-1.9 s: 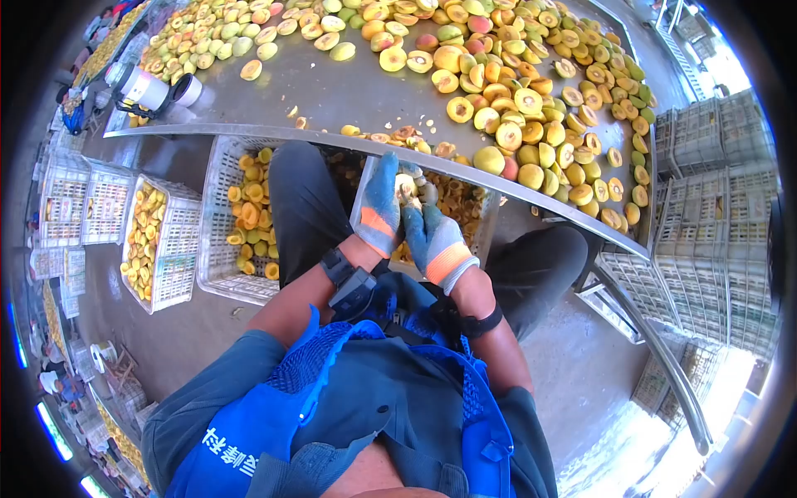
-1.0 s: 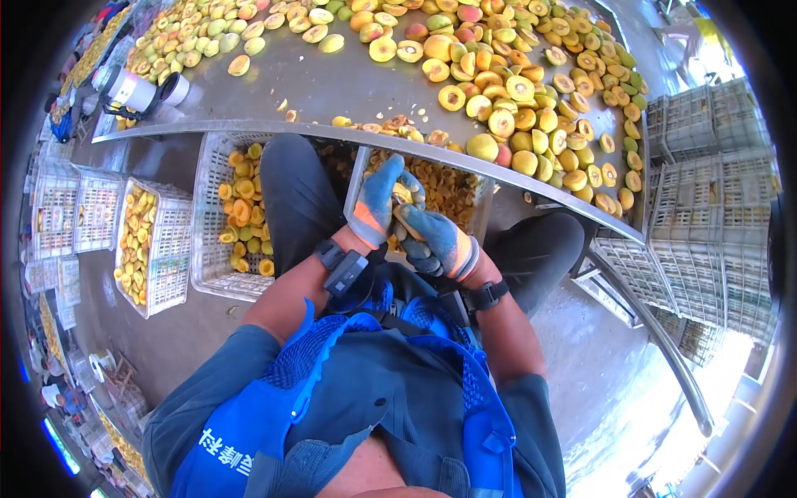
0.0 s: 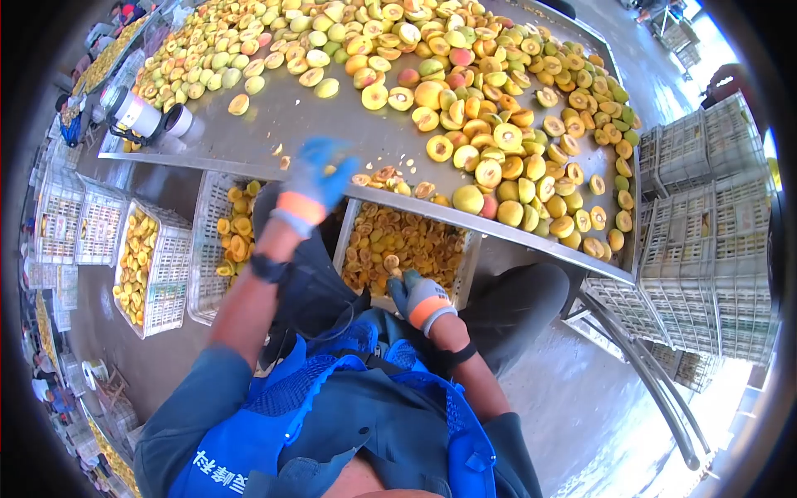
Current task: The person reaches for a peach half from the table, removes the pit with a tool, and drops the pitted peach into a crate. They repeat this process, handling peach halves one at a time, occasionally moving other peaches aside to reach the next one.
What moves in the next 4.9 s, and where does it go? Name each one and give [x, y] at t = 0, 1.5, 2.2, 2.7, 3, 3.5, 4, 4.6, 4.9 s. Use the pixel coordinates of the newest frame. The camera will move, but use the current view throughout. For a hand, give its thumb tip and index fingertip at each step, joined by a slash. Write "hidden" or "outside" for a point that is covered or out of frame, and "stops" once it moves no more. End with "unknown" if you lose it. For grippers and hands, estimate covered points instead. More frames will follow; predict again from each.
pitting tool: [395, 270] [389, 239] [380, 248] [381, 251] [382, 252] [379, 250] [373, 257] [376, 277] [377, 274]
peach half: [438, 148] [378, 228] [372, 237] [374, 239] [377, 240] [376, 239] [372, 246] [376, 254] [379, 251]
left hand: [350, 164]/[345, 148] [367, 209]/[381, 211] [360, 207]/[378, 218] [359, 212]/[379, 225] [361, 212]/[379, 225] [365, 211]/[382, 227] [359, 212]/[379, 235] [372, 223]/[383, 247] [374, 218]/[386, 243]
right hand: [393, 283]/[406, 289] [384, 248]/[397, 252] [381, 251]/[371, 263] [378, 257]/[374, 265] [379, 258]/[375, 267] [379, 259]/[379, 261] [373, 261]/[370, 284] [383, 262]/[379, 290] [381, 263]/[378, 289]

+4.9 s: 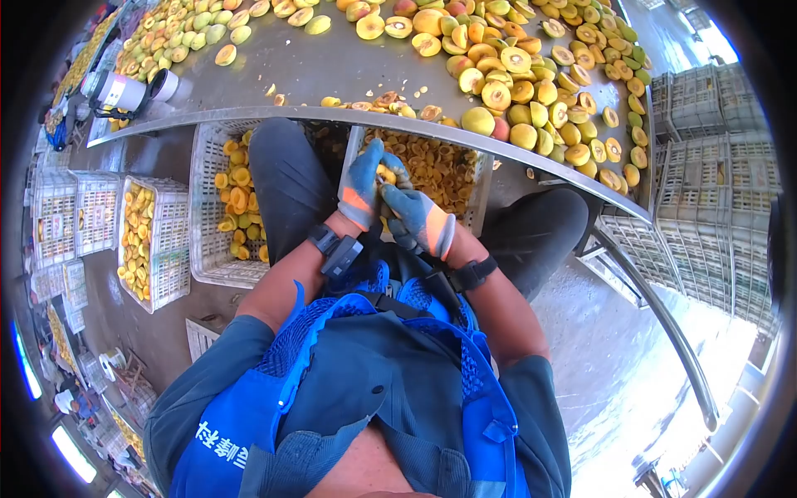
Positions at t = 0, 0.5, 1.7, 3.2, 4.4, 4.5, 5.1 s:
pitting tool: [385, 199] [387, 203] [406, 187] [407, 162] [388, 186] [388, 190] [408, 204]
peach half: [386, 176] [388, 180] [285, 149] hidden hidden hidden hidden
peach half: [478, 121] [478, 121] [478, 121] [390, 151] [383, 168] [385, 171] [387, 164]
left hand: [378, 140]/[393, 166] [382, 144]/[396, 170] [275, 122]/[290, 128] [377, 135]/[398, 132] [354, 134]/[384, 153] [359, 134]/[389, 155] [376, 127]/[400, 146]
right hand: [388, 186]/[387, 216] [392, 192]/[387, 221] [400, 203]/[406, 205] [405, 172]/[411, 175] [388, 194]/[383, 210] [389, 195]/[385, 217] [419, 189]/[407, 220]

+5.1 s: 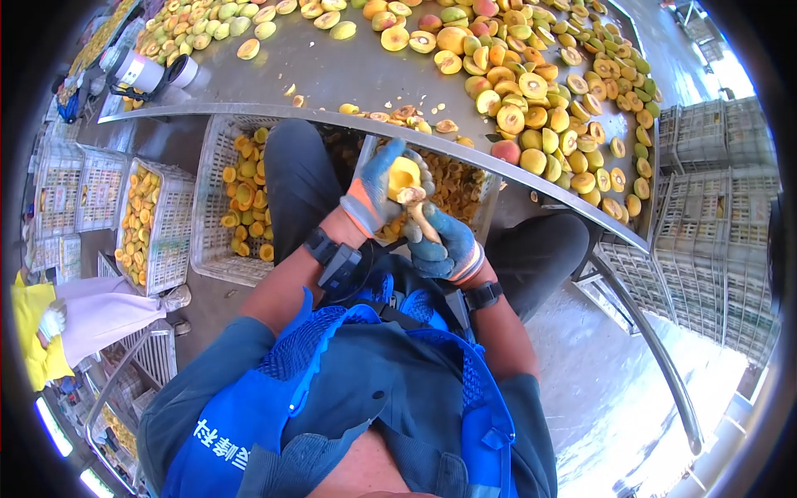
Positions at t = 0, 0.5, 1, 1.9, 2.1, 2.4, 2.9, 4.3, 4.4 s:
pitting tool: [420, 218] [419, 226] [468, 199] [464, 182] [436, 180] [422, 180] [417, 185] [419, 221] [409, 215]
peach half: [489, 102] [489, 102] [476, 109] [407, 147] [402, 156] [405, 162] [404, 172] [398, 172] [333, 146]
left hand: [396, 140]/[417, 160] [350, 105]/[348, 94] [476, 108]/[470, 93] [402, 137]/[419, 131] [392, 142]/[412, 135] [392, 149]/[412, 139] [397, 158]/[410, 151] [386, 133]/[412, 155] [332, 139]/[340, 130]
right hand: [432, 205]/[418, 233] [415, 223]/[428, 221] [458, 208]/[456, 209] [458, 189]/[463, 186] [436, 189]/[434, 192] [420, 186]/[421, 194] [415, 191]/[417, 194] [429, 208]/[419, 240] [418, 215]/[408, 245]

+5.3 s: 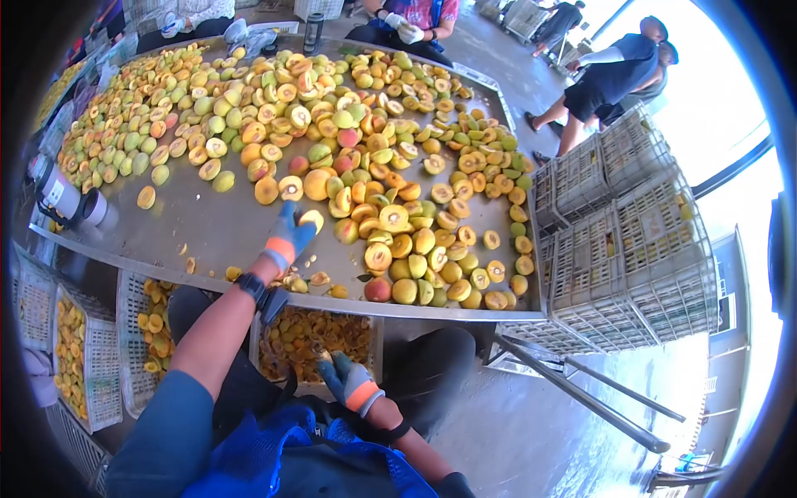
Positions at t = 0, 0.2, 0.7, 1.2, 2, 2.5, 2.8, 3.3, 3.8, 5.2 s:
pitting tool: [323, 355] [330, 344] [291, 342] [283, 352] [286, 356] [288, 360] [289, 363] [299, 382] [298, 360] [272, 349]
peach half: [310, 222] [278, 258] [244, 357] [250, 377] [261, 379] [267, 375] [270, 382] [271, 373] hidden hidden
peach half: [265, 190] [265, 190] [265, 190] [265, 190] [265, 190] [265, 190] [265, 190] [265, 190] [265, 190] [263, 334]
left hand: [309, 223]/[303, 214] [281, 254]/[284, 240] [244, 308]/[269, 302] [250, 329]/[270, 326] [269, 342]/[278, 338] [261, 328]/[281, 335] [258, 323]/[284, 342] [265, 317]/[289, 330] [196, 249]/[191, 238] [239, 314]/[262, 318]
right hand: [321, 366]/[330, 355] [326, 355]/[337, 350] [292, 358]/[296, 356] [284, 363]/[289, 354] [287, 369]/[293, 364] [287, 370]/[290, 368] [289, 374]/[292, 375] [306, 369]/[301, 395] [299, 367]/[306, 366] [275, 361]/[283, 359]

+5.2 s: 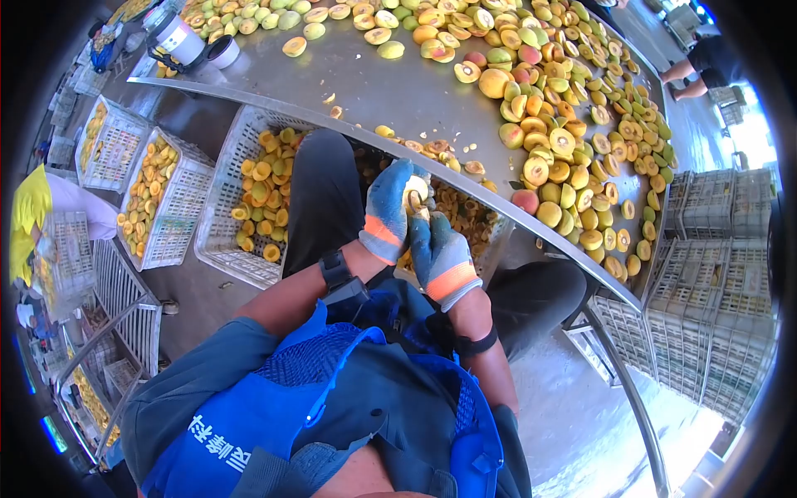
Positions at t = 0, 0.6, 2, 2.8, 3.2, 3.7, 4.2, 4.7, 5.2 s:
pitting tool: [418, 210] [431, 241] [457, 210] [441, 206] [433, 212] [429, 212] [427, 215] [425, 217] [418, 224]
peach half: [415, 192] [432, 209] hidden hidden hidden hidden hidden hidden hidden
peach half: [467, 71] [467, 71] [455, 86] [430, 190] [430, 198] [427, 198] [427, 201] [425, 202] [422, 212]
left hand: [398, 162]/[420, 176] [418, 172]/[436, 192] [464, 84]/[456, 87] [419, 182]/[436, 170] [417, 179]/[435, 179] [415, 176]/[430, 177] [415, 189]/[429, 183] [412, 178]/[431, 186] [418, 185]/[430, 201]
right hand: [419, 223]/[424, 226] [443, 229]/[424, 256] [455, 219]/[453, 224] [438, 218]/[438, 222] [430, 220]/[428, 222] [427, 221]/[430, 222] [422, 225]/[428, 228] [422, 224]/[419, 230] [421, 228]/[410, 247]

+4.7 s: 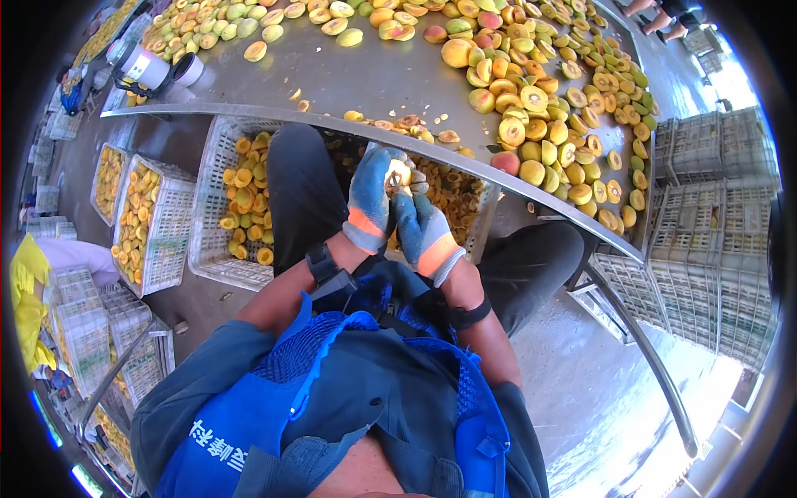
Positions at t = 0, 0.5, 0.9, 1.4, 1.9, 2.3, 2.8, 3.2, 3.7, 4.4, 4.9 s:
pitting tool: [401, 190] [395, 199] [394, 214] [404, 224] [400, 224] [413, 214] [430, 202] [430, 165] [419, 182] [416, 185] [416, 188]
peach half: [397, 176] [398, 187] [396, 195] [404, 192] hidden hidden hidden hidden hidden hidden hidden
large orange peach half: [457, 52] [457, 52] [457, 52] [457, 52] [457, 52] [458, 51] [402, 79] [404, 155] [400, 174] [401, 176] [402, 182]
small yellow peach half: hidden hidden hidden hidden [475, 57] [475, 57] [451, 52] [431, 61] stops
left hand: [380, 153]/[401, 158] [389, 160]/[404, 174] [379, 154]/[401, 182] [398, 156]/[416, 181] [260, 124]/[248, 111] [454, 65]/[465, 36] [382, 54]/[415, 65] [382, 128]/[416, 129] [386, 160]/[406, 149] [399, 163]/[416, 158] [416, 193]/[409, 158]
right hand: [398, 198]/[397, 205] [399, 202]/[392, 224] [399, 211]/[394, 242] [411, 209]/[397, 237] [400, 231]/[413, 234] [415, 228]/[428, 216] [427, 210]/[437, 214] [430, 179]/[430, 175] [417, 193]/[421, 196] [414, 196]/[407, 198] [414, 196]/[403, 203]

